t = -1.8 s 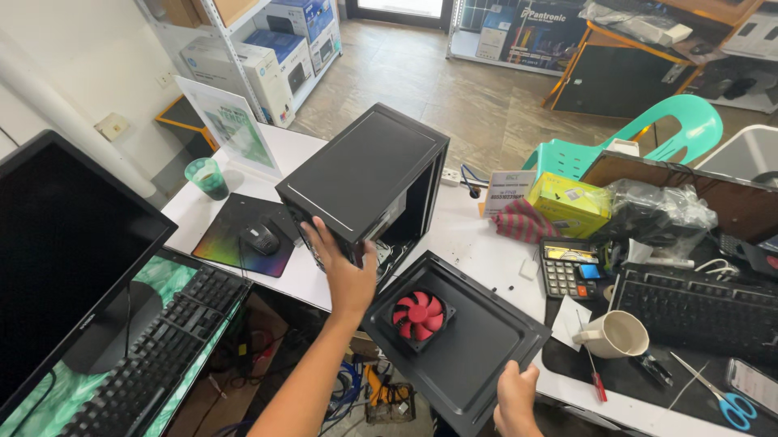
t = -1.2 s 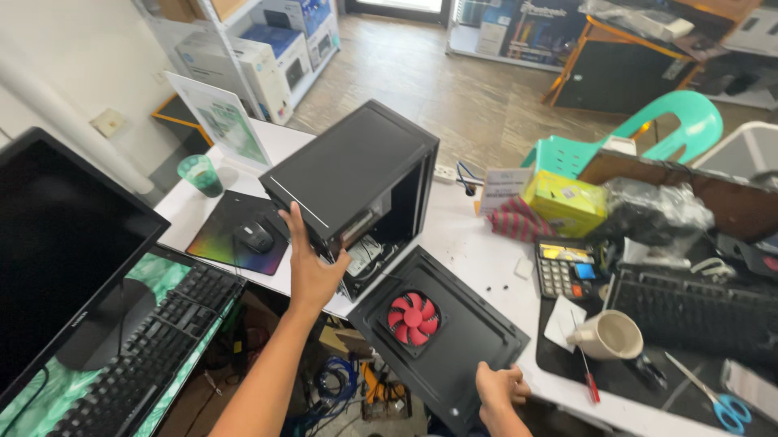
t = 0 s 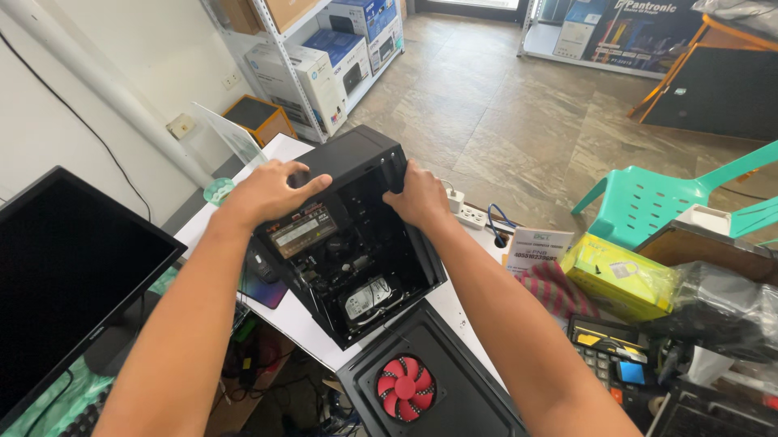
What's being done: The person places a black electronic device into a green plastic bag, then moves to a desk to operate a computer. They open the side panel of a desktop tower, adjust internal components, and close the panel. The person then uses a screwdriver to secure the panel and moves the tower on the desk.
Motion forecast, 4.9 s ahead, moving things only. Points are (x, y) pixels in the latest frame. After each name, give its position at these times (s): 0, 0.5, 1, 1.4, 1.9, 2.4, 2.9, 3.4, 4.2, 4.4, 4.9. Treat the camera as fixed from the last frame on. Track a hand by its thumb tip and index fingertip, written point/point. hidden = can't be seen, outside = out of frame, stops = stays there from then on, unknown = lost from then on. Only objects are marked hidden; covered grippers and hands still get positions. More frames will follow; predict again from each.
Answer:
RAM stick with yellow label: (604, 344) (604, 344) (604, 344) (604, 344) (604, 344) (604, 344) (604, 344) (613, 347) (586, 318) (468, 316) (421, 266)
left hand: (324, 178)/(304, 170) (329, 166)/(319, 151) (352, 170)/(338, 150) (362, 185)/(351, 153) (358, 189)/(354, 149) (348, 187)/(352, 148) (351, 185)/(353, 144) (352, 181)/(350, 142) (355, 182)/(354, 143) (354, 184)/(353, 145) (355, 189)/(350, 148)
right hand: (386, 197)/(410, 173) (368, 223)/(366, 211) (364, 198)/(366, 193) (365, 198)/(367, 194) (385, 251)/(378, 237) (385, 277)/(377, 248) (376, 277)/(377, 259) (593, 338)/(596, 331) (594, 339)/(593, 327) (485, 328)/(487, 317) (379, 250)/(382, 241)

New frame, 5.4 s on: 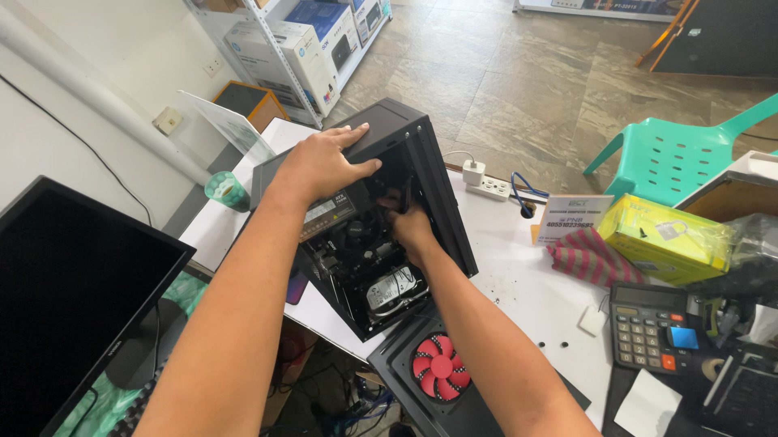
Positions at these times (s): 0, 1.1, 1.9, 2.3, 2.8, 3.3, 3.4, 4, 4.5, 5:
RAM stick with yellow label: (401, 200) hidden hidden hidden hidden (406, 248) (405, 253) (405, 234) (414, 291) (402, 250)
left hand: (377, 170)/(365, 125) (375, 166)/(366, 123) (389, 168)/(373, 125) (388, 168)/(373, 125) (388, 168)/(373, 125) (385, 166)/(369, 124) (384, 164)/(369, 123) (391, 164)/(374, 121) stops
right hand: (388, 214)/(387, 194) (378, 187)/(386, 179) (382, 173)/(388, 170) (388, 179)/(392, 168) (393, 193)/(394, 182) (414, 236)/(400, 244) (411, 251)/(402, 255) (422, 232)/(431, 223) (441, 280)/(430, 283) (416, 257)/(420, 244)

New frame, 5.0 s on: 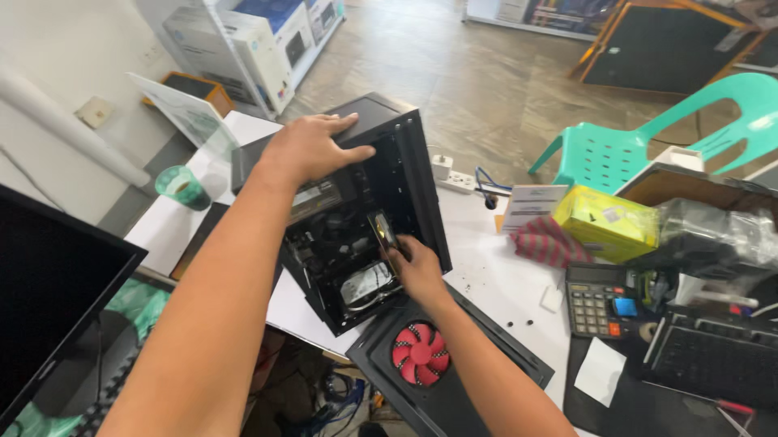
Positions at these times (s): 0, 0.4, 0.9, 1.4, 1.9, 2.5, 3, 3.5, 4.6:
RAM stick with yellow label: (384, 240) (368, 204) (365, 197) (368, 197) (370, 198) (370, 202) hidden hidden hidden
left hand: (371, 160)/(352, 116) (368, 158)/(351, 115) (365, 158)/(347, 115) (367, 158)/(348, 112) (373, 159)/(354, 115) (373, 159)/(354, 115) (368, 146)/(350, 117) (344, 118)/(340, 108) (364, 127)/(316, 115)
right hand: (390, 251)/(392, 239) (375, 208)/(379, 202) (370, 201)/(375, 194) (371, 203)/(376, 196) (372, 202)/(374, 197) (369, 202)/(375, 197) (372, 219)/(368, 183) (380, 224)/(356, 184) (373, 230)/(358, 192)

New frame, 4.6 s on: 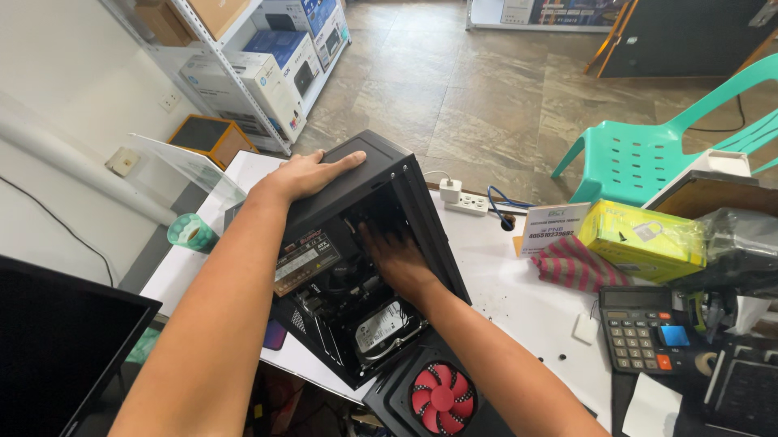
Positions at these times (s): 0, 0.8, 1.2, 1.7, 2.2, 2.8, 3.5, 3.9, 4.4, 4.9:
black desktop computer tower: (359, 255) (356, 244) (354, 245) (355, 244) (357, 241) (360, 241) (365, 243) (369, 243) (383, 238) (387, 246)
black side panel with red fan: (462, 398) (462, 398) (462, 398) (462, 398) (462, 398) (462, 398) (481, 403) (491, 419) (441, 336) (417, 303)
left hand: (362, 162)/(317, 151) (365, 157)/(323, 140) (363, 152)/(327, 141) (367, 153)/(330, 141) (364, 153)/(328, 142) (368, 147)/(334, 131) (399, 177)/(356, 133) (405, 174)/(358, 132) (426, 179)/(356, 136) (403, 194)/(360, 144)
right hand: (386, 260)/(366, 223) (382, 251)/(366, 214) (387, 250)/(366, 211) (389, 248)/(366, 209) (386, 246)/(365, 209) (397, 261)/(377, 227) outside/(601, 433) outside/(556, 434) (443, 311)/(464, 291) (434, 265)/(453, 251)

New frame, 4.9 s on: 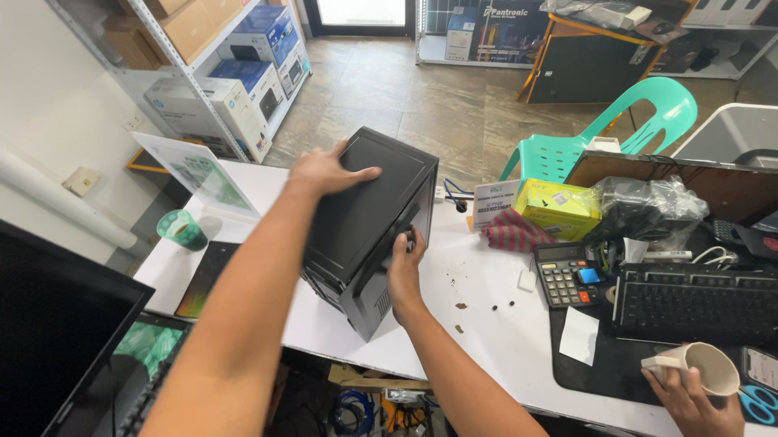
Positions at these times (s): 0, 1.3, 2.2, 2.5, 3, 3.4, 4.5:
black desktop computer tower: (362, 225) (356, 227) (354, 218) (352, 221) (344, 224) (344, 223) (373, 206)
black side panel with red fan: (391, 261) (407, 253) (407, 251) (387, 238) stops
left hand: (375, 177)/(335, 143) (356, 172)/(339, 170) (349, 161)/(332, 164) (344, 162)/(329, 170) (337, 164)/(321, 175) (338, 166)/(321, 171) (372, 150)/(347, 140)
right hand: (403, 235)/(417, 229) (419, 213)/(425, 208) (419, 214)/(412, 208) (464, 290)/(475, 274) (505, 330)/(494, 319) (545, 291)/(542, 284) (576, 338)/(578, 325)

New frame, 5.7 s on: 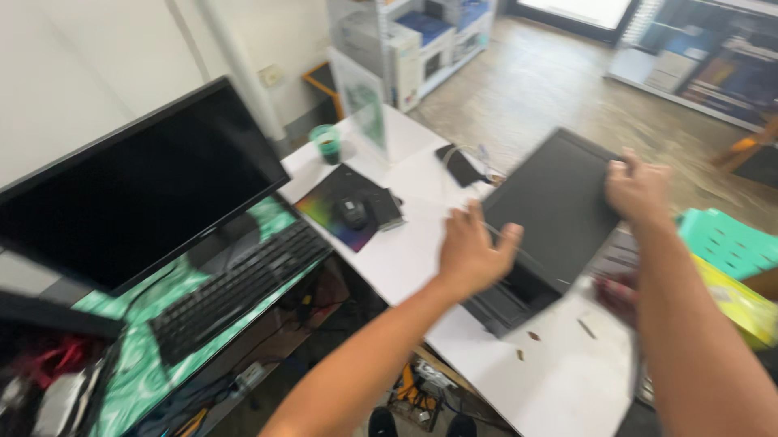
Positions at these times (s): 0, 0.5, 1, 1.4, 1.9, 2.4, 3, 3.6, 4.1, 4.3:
black desktop computer tower: (547, 225) (557, 241) (556, 239) (563, 235) (520, 222) (525, 221) (527, 227) (517, 232) (507, 220) (510, 239)
flat black device with metal edge: (384, 209) (384, 209) (384, 209) (384, 209) (384, 209) (384, 209) (394, 211) (399, 228) (433, 150) (538, 104)
left hand: (518, 232)/(469, 201) (560, 245)/(502, 204) (570, 241)/(514, 201) (553, 243)/(501, 209) (517, 261)/(482, 234) (353, 199)/(335, 159) (394, 236)/(388, 227) (415, 243)/(395, 226) (452, 154)/(411, 121) (547, 138)/(517, 59)
right hand: (615, 165)/(626, 155) (571, 161)/(606, 142) (575, 162)/(613, 146) (588, 169)/(633, 158) (531, 165)/(555, 144) (532, 160)/(557, 141) (566, 174)/(622, 167) (553, 181)/(608, 176) (513, 162)/(556, 143) (540, 160)/(575, 118)

